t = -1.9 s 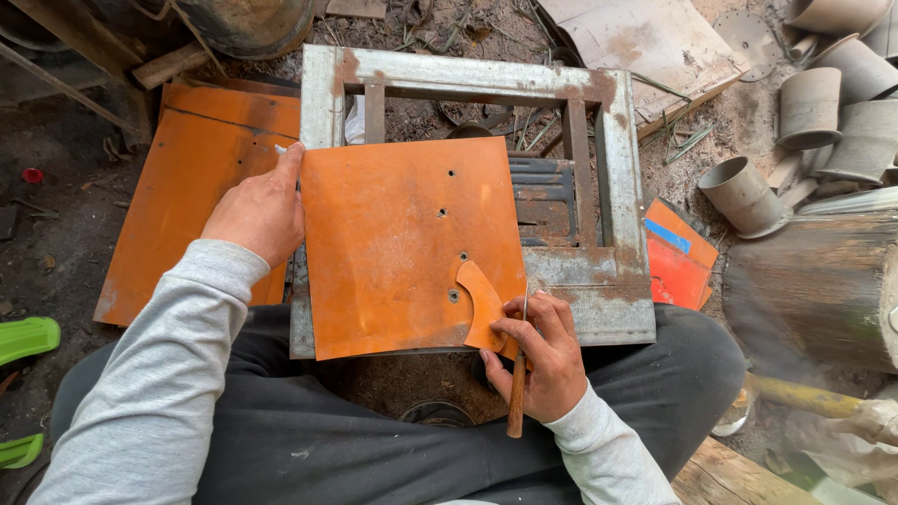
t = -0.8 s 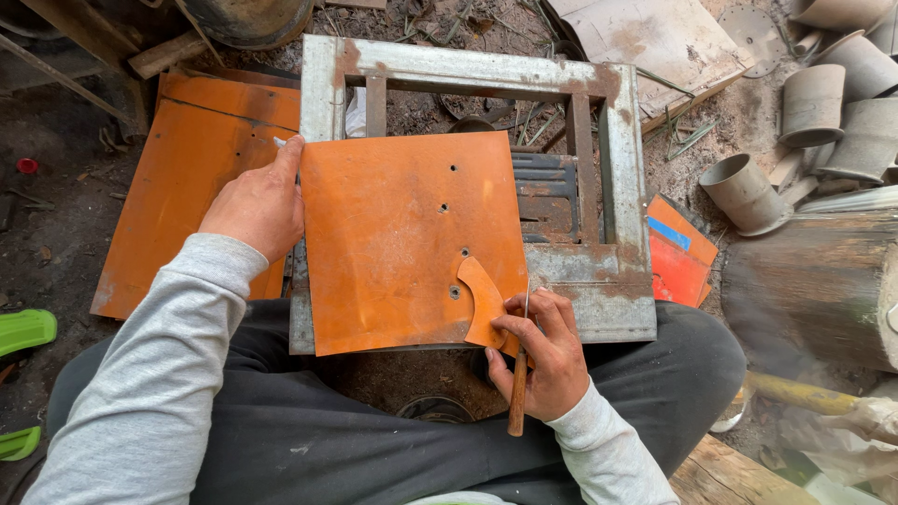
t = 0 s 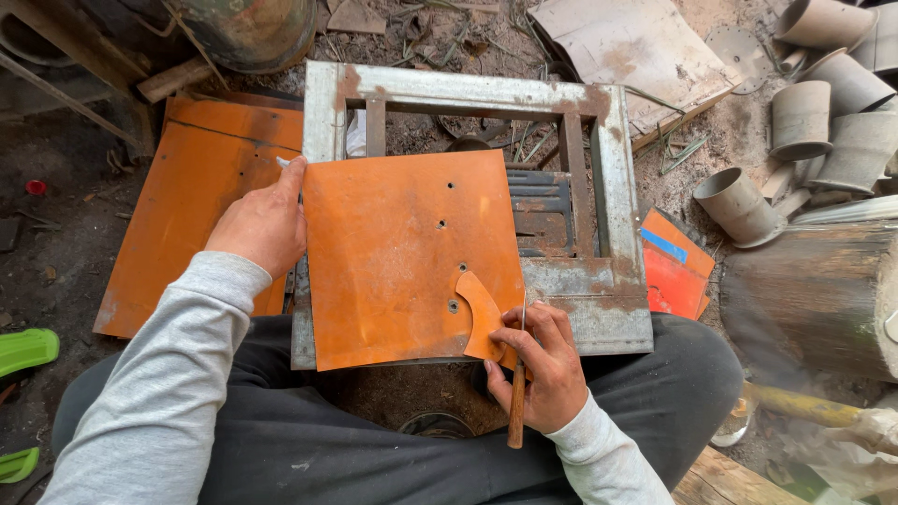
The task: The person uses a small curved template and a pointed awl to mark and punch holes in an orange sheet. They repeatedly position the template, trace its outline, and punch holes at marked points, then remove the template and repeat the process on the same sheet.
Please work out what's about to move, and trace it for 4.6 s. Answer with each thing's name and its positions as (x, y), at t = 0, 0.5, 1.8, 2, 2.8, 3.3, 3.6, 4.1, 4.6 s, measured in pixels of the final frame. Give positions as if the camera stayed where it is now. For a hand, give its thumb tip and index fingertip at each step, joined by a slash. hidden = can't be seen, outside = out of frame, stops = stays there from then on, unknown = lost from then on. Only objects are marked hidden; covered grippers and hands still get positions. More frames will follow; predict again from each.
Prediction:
wooden-handled awl: (518, 383) (519, 383) (592, 324) (557, 280) (551, 287) (570, 369) (551, 452) (543, 422) (541, 425)
left hand: (293, 204)/(295, 154) (293, 207)/(293, 156) (476, 349)/(474, 305) (479, 352)/(478, 311) (485, 357)/(479, 311) (484, 357)/(478, 309) (486, 357)/(479, 311) (470, 345)/(484, 318) (475, 348)/(486, 317)
right hand: (491, 365)/(498, 335) (492, 363)/(499, 334) (556, 303)/(532, 290) (518, 272)/(511, 269) (518, 278)/(502, 280) (541, 343)/(531, 338) (511, 430)/(501, 428) (510, 394)/(498, 384) (506, 392)/(499, 381)

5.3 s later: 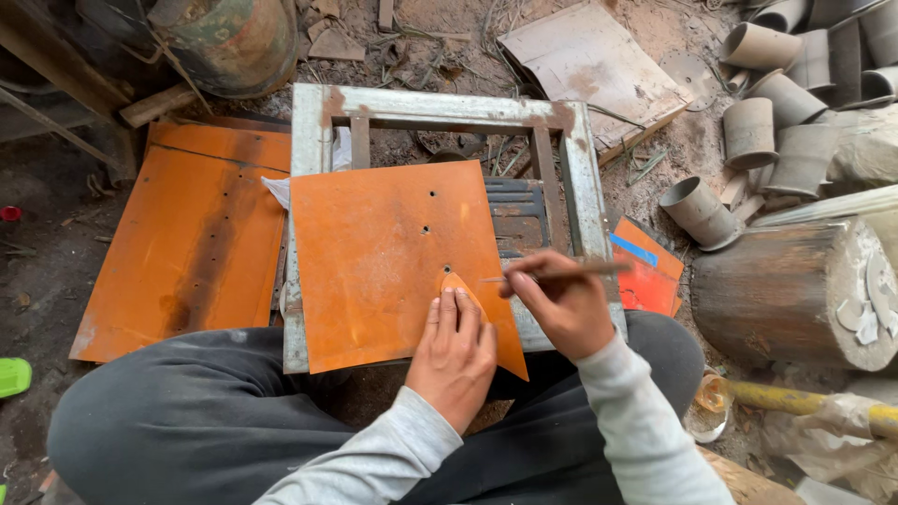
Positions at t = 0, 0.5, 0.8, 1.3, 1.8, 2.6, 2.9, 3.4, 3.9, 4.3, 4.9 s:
small curved orange template: (464, 295) (464, 291) (463, 289) (463, 285) (472, 311) (460, 292) (457, 294) (457, 311) (468, 314) (404, 335) (399, 335)
wooden-handled awl: (561, 272) (448, 223) (449, 223) (484, 214) (551, 253) (481, 288) (478, 283) (481, 296) (576, 329) (566, 340) (532, 345)
left hand: (477, 340)/(473, 308) (491, 344)/(473, 314) (491, 343)/(475, 320) (488, 341)/(477, 319) (469, 337)/(463, 295) (475, 353)/(451, 278) (476, 348)/(446, 274) (474, 346)/(441, 272) (462, 355)/(487, 311) (408, 386)/(414, 331) (393, 384)/(406, 326)
right hand: (518, 280)/(513, 274) (438, 251)/(443, 251) (439, 252)/(445, 252) (463, 240)/(467, 242) (514, 274)/(512, 278) (464, 312)/(465, 309) (462, 312)/(463, 312) (460, 298)/(464, 298) (545, 305)/(531, 298) (536, 309)/(524, 301) (516, 310)/(506, 301)

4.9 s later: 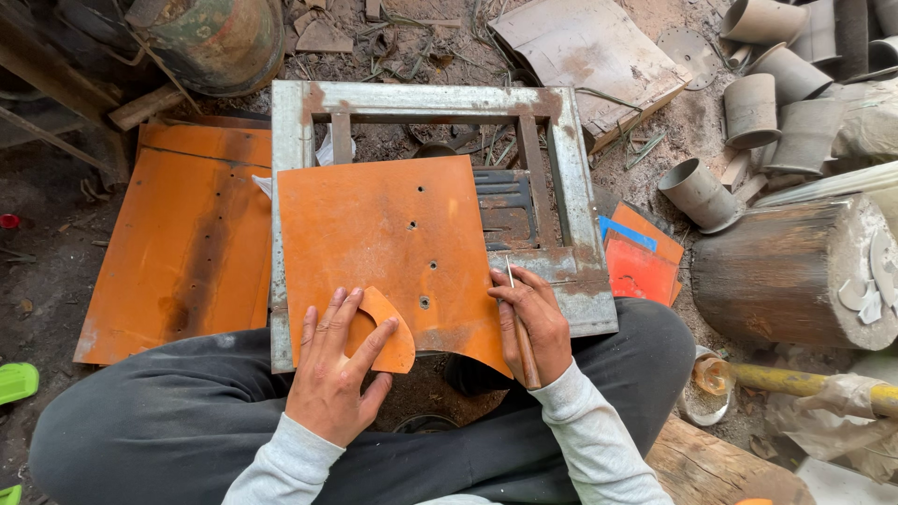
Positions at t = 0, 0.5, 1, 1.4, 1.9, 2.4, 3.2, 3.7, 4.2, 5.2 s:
small curved orange template: (389, 330) (388, 347) (385, 215) (333, 169) (320, 154) (309, 153) (310, 155) (311, 153) (305, 155) (298, 152)
wooden-handled awl: (522, 334) (522, 349) (556, 258) (534, 244) (528, 240) (526, 244) (522, 245) stops
left hand: (386, 377)/(394, 320) (386, 388)/(387, 334) (376, 222)/(377, 209) (320, 173)/(325, 167) (306, 159)/(310, 154) (292, 158)/(294, 149) (295, 159)/(300, 152) (295, 157)/(297, 152) (286, 157)/(291, 150) (280, 155)/(283, 150)
right hand: (504, 300)/(495, 291) (504, 314)/(495, 305) (527, 234)/(519, 217) (511, 215)/(502, 209) (504, 213)/(496, 208) (502, 216)/(493, 211) (503, 220)/(492, 214) stops

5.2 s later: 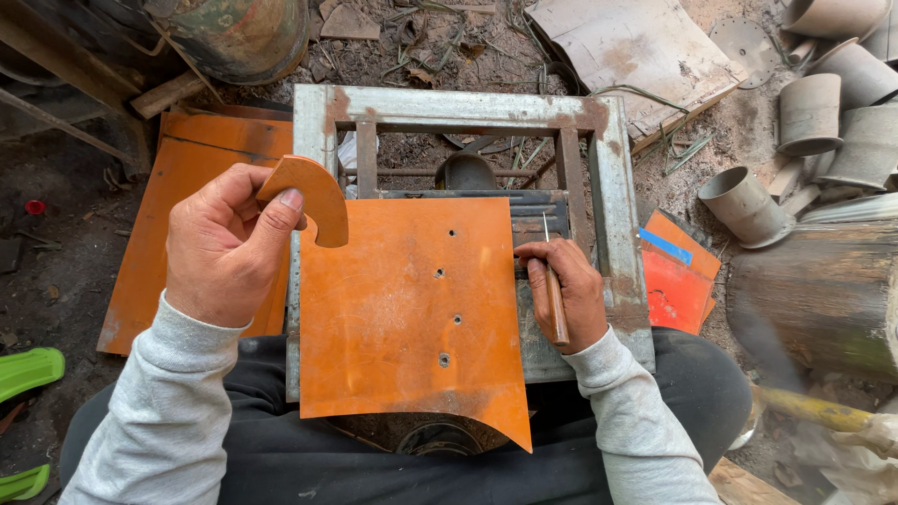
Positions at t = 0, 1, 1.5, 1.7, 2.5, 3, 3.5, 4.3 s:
orange sheet with four holes and a curved cut edge: (410, 309) (410, 309) (410, 309) (408, 315) (408, 329) stops
small curved orange template: (317, 189) (416, 245) (346, 230) (337, 250) (474, 272) stops
wooden-handled awl: (553, 286) (561, 287) (551, 295) (548, 304) (513, 317) (510, 310) (515, 312) (517, 314)
left hand: (297, 195)/(301, 186) (398, 248)/(402, 247) (329, 216)/(321, 202) (329, 234)/(317, 217) (413, 219)/(426, 207) (375, 235)/(389, 219) (392, 242)/(420, 221) (376, 233)/(394, 211)
right hand: (532, 258)/(522, 252) (540, 256)/(528, 245) (530, 267)/(523, 257) (526, 275)/(518, 266) (473, 321)/(484, 267) (468, 319)/(480, 265) (484, 318)/(481, 269) (481, 319)/(483, 277)

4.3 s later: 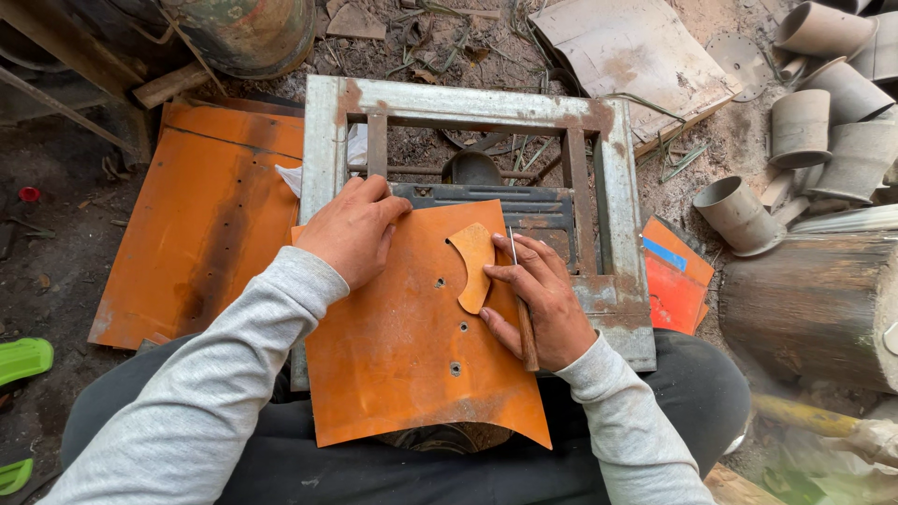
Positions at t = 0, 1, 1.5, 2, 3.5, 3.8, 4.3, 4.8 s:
wooden-handled awl: (522, 309) (512, 311) (512, 308) (531, 300) (511, 304) (543, 296) (598, 260) (533, 183)
left hand: (385, 226)/(403, 205) (385, 232)/(408, 208) (385, 235)/(405, 212) (383, 236)/(405, 212) (382, 241)/(403, 214) (391, 244)/(404, 207) (455, 310)/(474, 257) (449, 309)/(470, 259)
right hand: (487, 313)/(490, 271) (470, 320)/(487, 274) (468, 318)/(486, 275) (488, 296)/(496, 263) (469, 318)/(480, 268) (498, 286)/(505, 245) (549, 242)/(545, 236) (495, 197)/(491, 201)

